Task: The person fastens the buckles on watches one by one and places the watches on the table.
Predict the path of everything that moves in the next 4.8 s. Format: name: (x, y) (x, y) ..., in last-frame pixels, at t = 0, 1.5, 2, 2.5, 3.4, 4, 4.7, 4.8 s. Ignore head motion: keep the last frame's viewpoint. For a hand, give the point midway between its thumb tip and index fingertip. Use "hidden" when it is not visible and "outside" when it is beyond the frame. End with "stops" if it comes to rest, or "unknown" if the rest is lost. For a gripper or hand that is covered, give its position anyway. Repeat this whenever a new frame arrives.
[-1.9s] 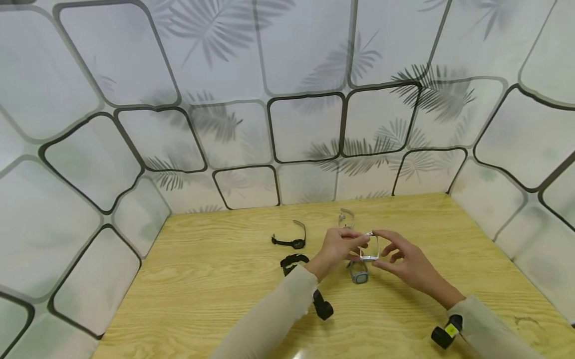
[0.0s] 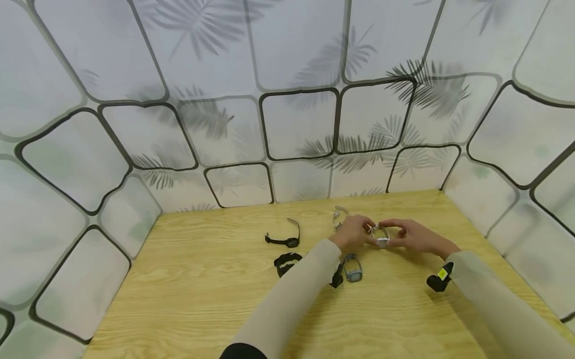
left hand: (378, 235) (344, 218) (332, 220) (336, 222) (337, 224) (335, 225) (333, 220) (333, 219)
right hand: (381, 234) (373, 215) (354, 213) (345, 217) unknown

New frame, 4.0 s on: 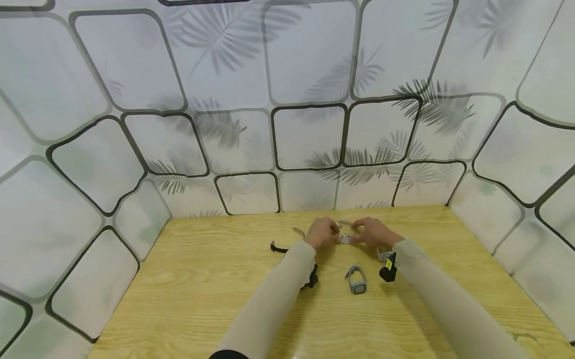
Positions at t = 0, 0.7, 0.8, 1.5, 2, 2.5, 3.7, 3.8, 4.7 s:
right hand: (349, 233) (350, 227) (350, 227) stops

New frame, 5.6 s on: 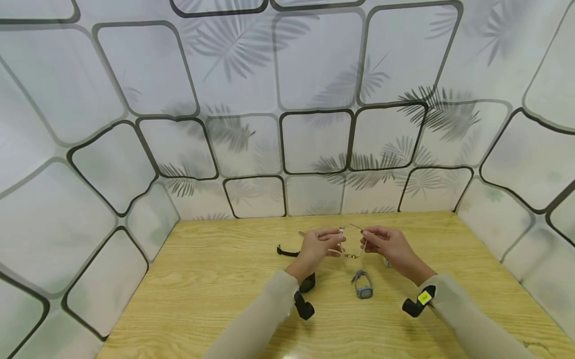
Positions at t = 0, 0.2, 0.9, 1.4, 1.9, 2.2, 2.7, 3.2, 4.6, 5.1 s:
white watch with round metallic face: (351, 246) (351, 248) (350, 246) (348, 244) (346, 249) (343, 252) (341, 253) (339, 253) (341, 240) (336, 244)
left hand: (342, 232) (342, 237) (338, 226) (338, 226) (340, 238) (339, 243) (341, 244) (342, 240) stops
right hand: (362, 234) (362, 234) (361, 236) (360, 235) (355, 238) (352, 243) (349, 245) (347, 245) (347, 230) (342, 236)

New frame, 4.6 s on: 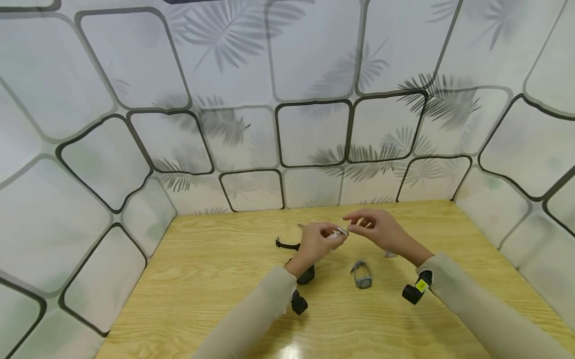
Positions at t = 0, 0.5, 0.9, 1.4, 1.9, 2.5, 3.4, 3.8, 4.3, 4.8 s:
white watch with round metallic face: (340, 234) (335, 238) (335, 240) (338, 245) stops

